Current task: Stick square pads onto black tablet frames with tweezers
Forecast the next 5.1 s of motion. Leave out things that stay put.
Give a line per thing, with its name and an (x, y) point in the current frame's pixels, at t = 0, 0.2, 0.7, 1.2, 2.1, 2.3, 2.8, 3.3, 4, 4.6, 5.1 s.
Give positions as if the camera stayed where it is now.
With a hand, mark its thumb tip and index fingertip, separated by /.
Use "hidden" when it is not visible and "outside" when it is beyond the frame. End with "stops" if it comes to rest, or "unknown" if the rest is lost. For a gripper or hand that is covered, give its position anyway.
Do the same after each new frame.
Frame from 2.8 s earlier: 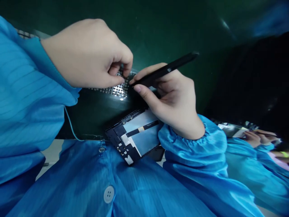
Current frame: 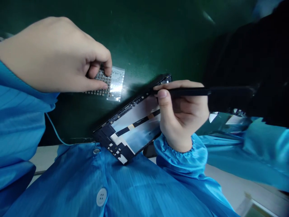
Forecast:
black tweezers: (199, 92) (158, 78) (140, 78) (215, 127) hidden hidden hidden hidden outside (137, 76) (159, 112)
black tablet frame: (136, 121) (136, 121) (136, 121) (152, 119) (151, 122) (161, 134) outside hidden hidden hidden hidden
left hand: (109, 84)/(98, 65) (108, 81)/(99, 65) (106, 74)/(101, 65) (129, 136)/(108, 112) (136, 136)/(125, 104) (145, 141)/(144, 108) (109, 61)/(99, 52) outside unknown
right hand: (163, 93)/(164, 87) (124, 94)/(125, 88) (112, 91)/(112, 89) (192, 125)/(193, 122) unknown

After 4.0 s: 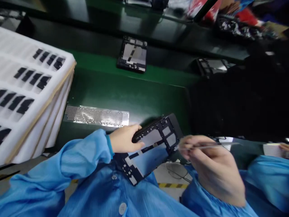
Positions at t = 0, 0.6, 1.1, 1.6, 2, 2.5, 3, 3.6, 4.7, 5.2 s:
black tweezers: (205, 145) (135, 115) (145, 129) (142, 139) (139, 105) (134, 107) (146, 134) (142, 121) (134, 107) (163, 121)
right hand: (186, 144)/(182, 141) (125, 123)/(125, 121) (134, 133)/(133, 128) (130, 142)/(129, 137) (127, 113)/(130, 111) (122, 114)/(126, 112) (136, 137)/(136, 133) (130, 132)/(129, 129) (123, 116)/(127, 112) (152, 120)/(154, 118)

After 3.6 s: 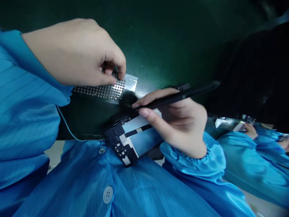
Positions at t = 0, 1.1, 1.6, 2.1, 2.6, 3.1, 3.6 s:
black tweezers: (176, 97) (162, 57) (215, 99) (213, 97) (162, 58) (212, 100) (216, 93)
left hand: (109, 77)/(114, 76) (119, 75)/(116, 81) (131, 75)/(117, 77) unknown
right hand: (139, 114)/(140, 110) (131, 79)/(135, 71) (185, 94)/(191, 90) (167, 99)/(171, 93) (129, 80)/(134, 73) (183, 99)/(187, 97) (167, 97)/(169, 92)

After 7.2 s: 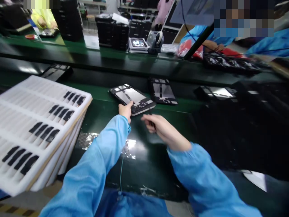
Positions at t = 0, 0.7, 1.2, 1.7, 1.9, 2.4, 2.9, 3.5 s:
black tweezers: (152, 124) (146, 145) (140, 140) (156, 170) (155, 172) (141, 142) (148, 144) (160, 175)
black tablet frame: (132, 99) (150, 182) stops
left hand: (131, 96)/(130, 99) (129, 149)/(131, 147) (126, 143)/(126, 147) (127, 145)/(125, 144) (130, 144)/(125, 143) stops
right hand: (141, 110)/(144, 120) (138, 152)/(138, 146) (131, 146)/(132, 143) (147, 175)/(147, 168) (142, 174)/(142, 167) (132, 148)/(134, 145) (139, 150)/(140, 147) (146, 174)/(146, 166)

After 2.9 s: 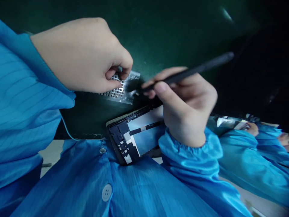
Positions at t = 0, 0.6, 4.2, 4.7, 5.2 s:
black tweezers: (185, 74) (176, 132) (217, 132) (205, 125) (215, 149)
right hand: (151, 89)/(151, 84) (144, 125)/(152, 119) (188, 124)/(199, 120) (177, 119)/(187, 115) (190, 132)/(203, 131)

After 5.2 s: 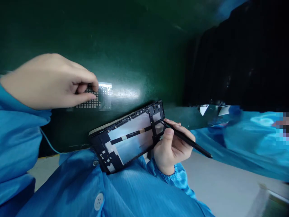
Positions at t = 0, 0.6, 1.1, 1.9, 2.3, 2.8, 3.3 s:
black tweezers: (186, 139) (118, 89) (119, 89) (168, 102) (134, 88) (118, 87) (194, 114)
black tablet frame: (129, 137) (129, 137) (129, 137) (129, 137) (129, 137) (129, 137) (128, 128)
left hand: (94, 92)/(91, 90) (92, 92)/(92, 92) (92, 92)/(92, 90) (98, 94)/(89, 86) (93, 95)/(91, 91) (90, 92)/(87, 88) (123, 113)/(98, 105)
right hand: (166, 127)/(174, 124) (102, 101)/(100, 96) (101, 99)/(99, 98) (146, 102)/(149, 98) (114, 101)/(113, 95) (99, 102)/(99, 98) (175, 118)/(175, 115)

